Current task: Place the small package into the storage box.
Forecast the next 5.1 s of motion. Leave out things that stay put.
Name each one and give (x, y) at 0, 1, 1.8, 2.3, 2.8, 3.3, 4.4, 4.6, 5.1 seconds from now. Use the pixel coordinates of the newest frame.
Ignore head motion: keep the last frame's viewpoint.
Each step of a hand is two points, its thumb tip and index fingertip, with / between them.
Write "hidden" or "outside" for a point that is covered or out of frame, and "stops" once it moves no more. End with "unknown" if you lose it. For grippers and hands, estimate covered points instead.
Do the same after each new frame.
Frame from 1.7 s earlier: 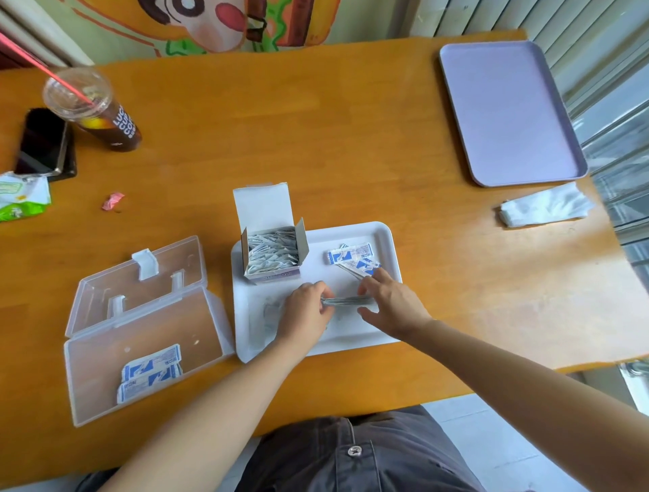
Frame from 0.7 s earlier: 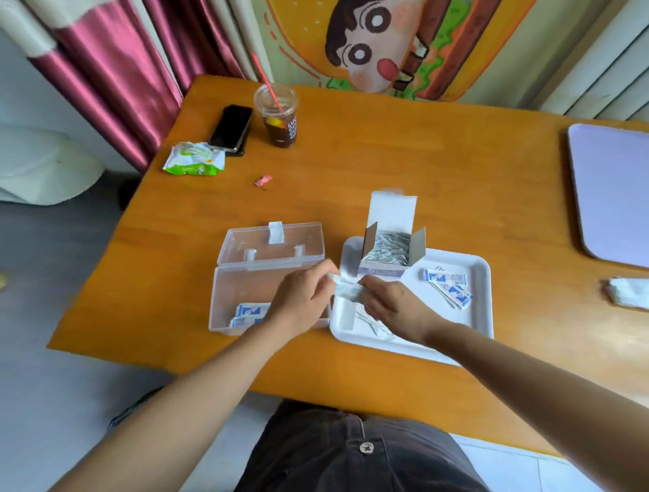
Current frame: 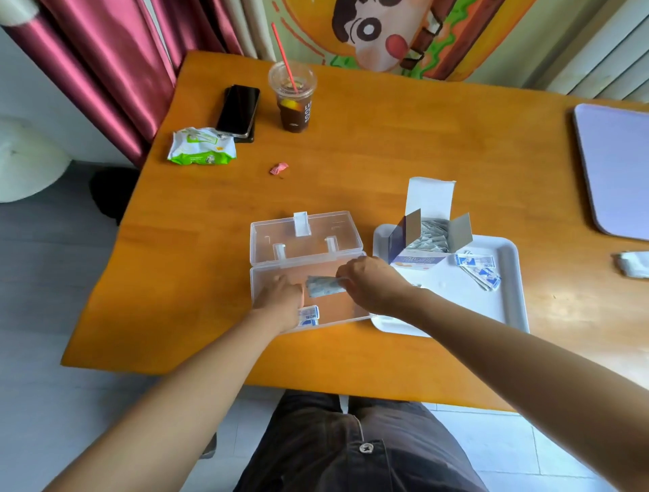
stack of white bandage packets: (327, 286) (334, 316) (328, 321) (338, 318) stops
stack of blue-printed bandage packets: (480, 270) (480, 270) (480, 270) (480, 270) (480, 270) (467, 264) (440, 296) (436, 311) (438, 310)
left hand: (294, 313)/(298, 298) (295, 319)/(297, 310) (320, 298)/(311, 309) (334, 336)/(323, 297) (423, 320)/(434, 315) (432, 305)/(433, 292) (435, 308)/(434, 278) (427, 311)/(427, 305) (428, 315)/(424, 309)
right hand: (343, 273)/(340, 277) (341, 294)/(338, 290) (331, 300)/(326, 298) (354, 279)/(340, 282) (487, 274)/(484, 263) (472, 273)/(482, 253) (453, 303)/(452, 296) (437, 315)/(437, 307) (448, 313)/(447, 308)

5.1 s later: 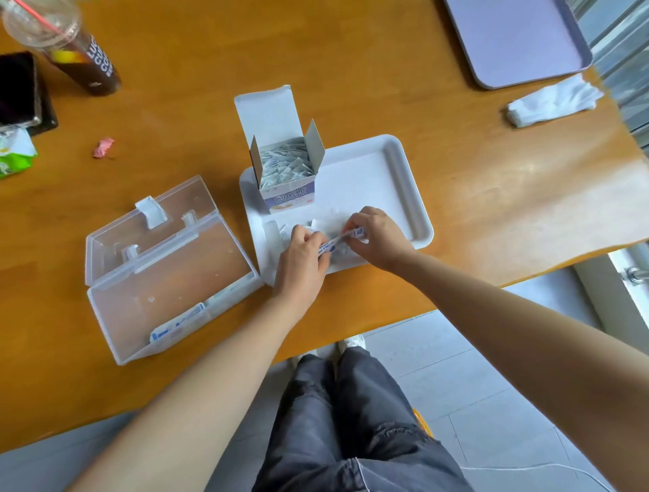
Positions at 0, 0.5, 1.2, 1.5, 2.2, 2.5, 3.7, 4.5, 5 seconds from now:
stack of blue-printed bandage packets: (340, 239) (333, 222) (330, 213) (333, 219) (342, 246) (340, 248) (167, 312) (171, 322) (171, 322)
left hand: (326, 250)/(322, 245) (322, 231)/(318, 223) (318, 213)/(315, 202) (318, 218)/(315, 206) (326, 244)/(327, 234) (327, 243)/(329, 236) (117, 308)/(111, 309) (84, 304)/(69, 296) (312, 248)/(326, 243)
right hand: (350, 238)/(348, 234) (340, 223)/(338, 219) (336, 208)/(334, 204) (339, 217)/(335, 210) (341, 243)/(339, 231) (343, 243)/(337, 238) (168, 293)/(160, 291) (158, 293)/(142, 295) (337, 239)/(345, 231)

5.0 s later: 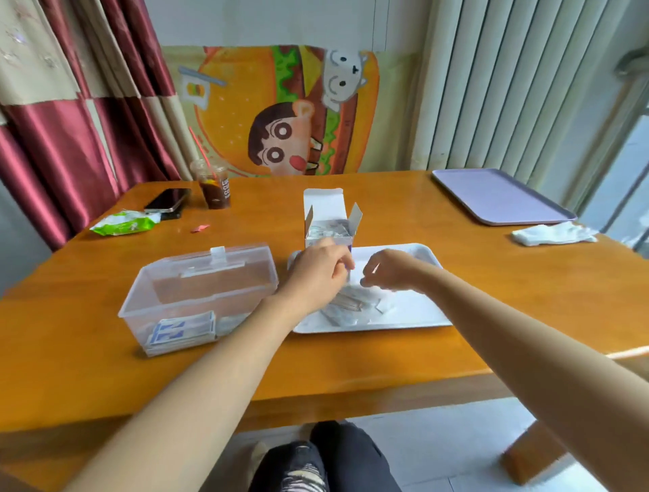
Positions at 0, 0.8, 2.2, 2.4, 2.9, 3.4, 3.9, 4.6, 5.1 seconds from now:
bunch of white bandage packets: hidden hidden hidden hidden (388, 299) (416, 239) (409, 249) (390, 267) (364, 278)
blue-printed bandage packets: hidden (352, 293) (355, 279) (360, 282) (362, 270) (398, 288) (413, 301) stops
left hand: (337, 260)/(350, 263) (338, 297)/(341, 280) (337, 280)/(340, 276) (343, 285)/(349, 281) (342, 281)/(349, 279) (378, 284)/(367, 290) (367, 271)/(383, 265) (383, 268)/(381, 267) (334, 318)/(335, 300)
right hand: (362, 282)/(370, 284) (357, 307)/(356, 286) (384, 285)/(380, 285) (377, 289)/(372, 285) (400, 296)/(407, 306) (426, 247)/(421, 260) (420, 256)/(419, 256) (399, 272)/(396, 267) (380, 292)/(374, 288)

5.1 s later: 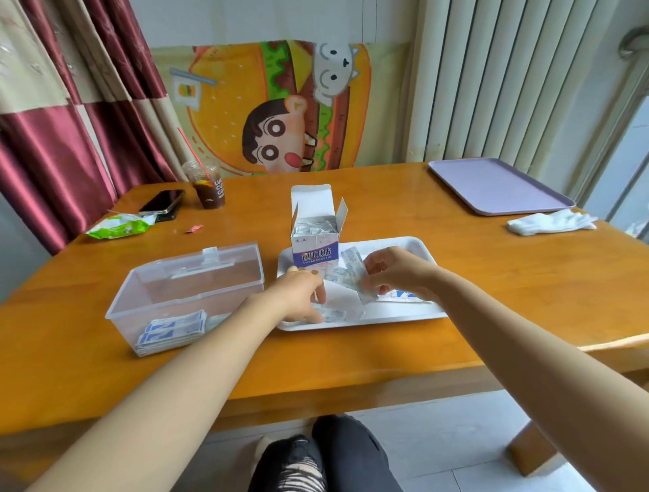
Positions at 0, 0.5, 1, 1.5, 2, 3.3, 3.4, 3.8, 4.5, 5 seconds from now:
bunch of white bandage packets: (352, 273) (345, 275) (371, 259) (369, 263) (374, 248) (360, 253) (357, 253) (377, 268) (375, 266) (386, 255)
blue-printed bandage packet: hidden hidden hidden hidden (345, 284) (405, 292) stops
left hand: (323, 314)/(324, 296) (340, 289)/(332, 278) (328, 310)/(333, 286) (337, 291)/(331, 295) (333, 281)/(335, 278) (326, 302)/(309, 291) (321, 300)/(315, 285) (335, 290)/(331, 293) (337, 300)/(319, 288) (331, 276)/(330, 284)
right hand: (368, 287)/(362, 282) (360, 288)/(361, 278) (384, 273)/(391, 277) (381, 282)/(388, 281) (390, 261)/(388, 259) (374, 271)/(376, 270) (372, 272)/(373, 270) (391, 288)/(393, 284) (383, 284)/(385, 283) (387, 274)/(385, 275)

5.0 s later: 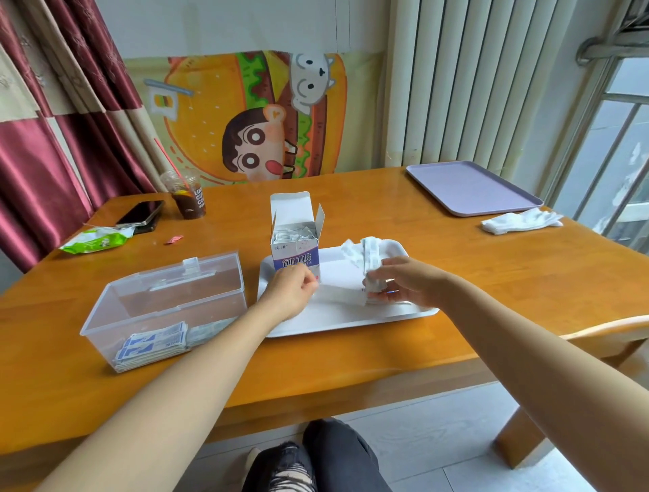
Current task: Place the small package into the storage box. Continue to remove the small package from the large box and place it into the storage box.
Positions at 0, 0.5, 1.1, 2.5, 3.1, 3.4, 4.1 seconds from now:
bunch of white bandage packets: (365, 259) (359, 258) (336, 270) (298, 279) (175, 285) (185, 295) (214, 328)
left hand: (312, 282)/(311, 289) (329, 272)/(333, 273) (319, 292)/(322, 276) (283, 282)/(286, 281) (153, 279)/(165, 292) (164, 286)/(176, 295) (170, 321)/(183, 316)
right hand: (367, 277)/(364, 278) (368, 272)/(362, 274) (353, 276)/(355, 274) (312, 275)/(311, 284) (187, 267)/(179, 271) (209, 283)/(192, 289) (219, 313)/(217, 310)

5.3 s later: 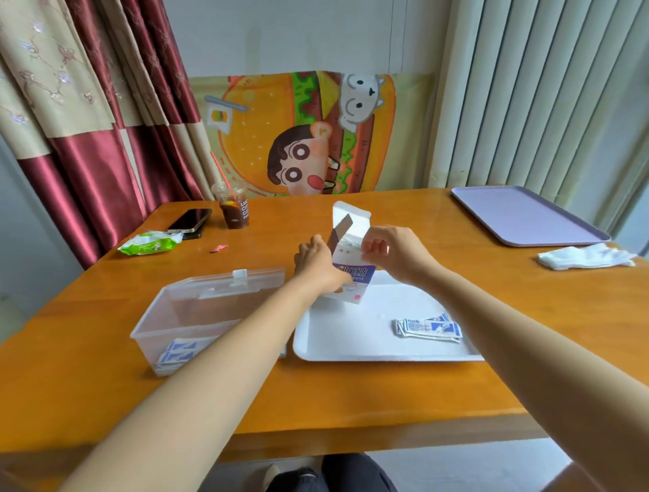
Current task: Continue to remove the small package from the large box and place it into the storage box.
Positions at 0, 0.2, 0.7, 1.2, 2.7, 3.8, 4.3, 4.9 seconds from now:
purple and white cardboard bandage box: (349, 268) (357, 274) (356, 278) (355, 276) (339, 235) (404, 271) stops
handful of loose bandage packets: hidden hidden hidden hidden (365, 312) (368, 341) stops
blue-printed bandage packet: hidden hidden hidden hidden hidden (406, 341) (398, 317) (436, 287)
left hand: (353, 282)/(319, 237) (364, 295)/(344, 254) (357, 301)/(351, 260) (350, 301)/(343, 257) (343, 255)/(314, 220) (411, 343)/(411, 326) (408, 318)/(399, 309) (408, 327)/(403, 321)
right hand: (367, 257)/(366, 255) (375, 269)/(379, 265) (368, 265)/(369, 257) (376, 257)/(384, 259) (383, 301)/(383, 303) (431, 275)/(435, 267) (399, 323)/(408, 325) (441, 294)/(440, 300)

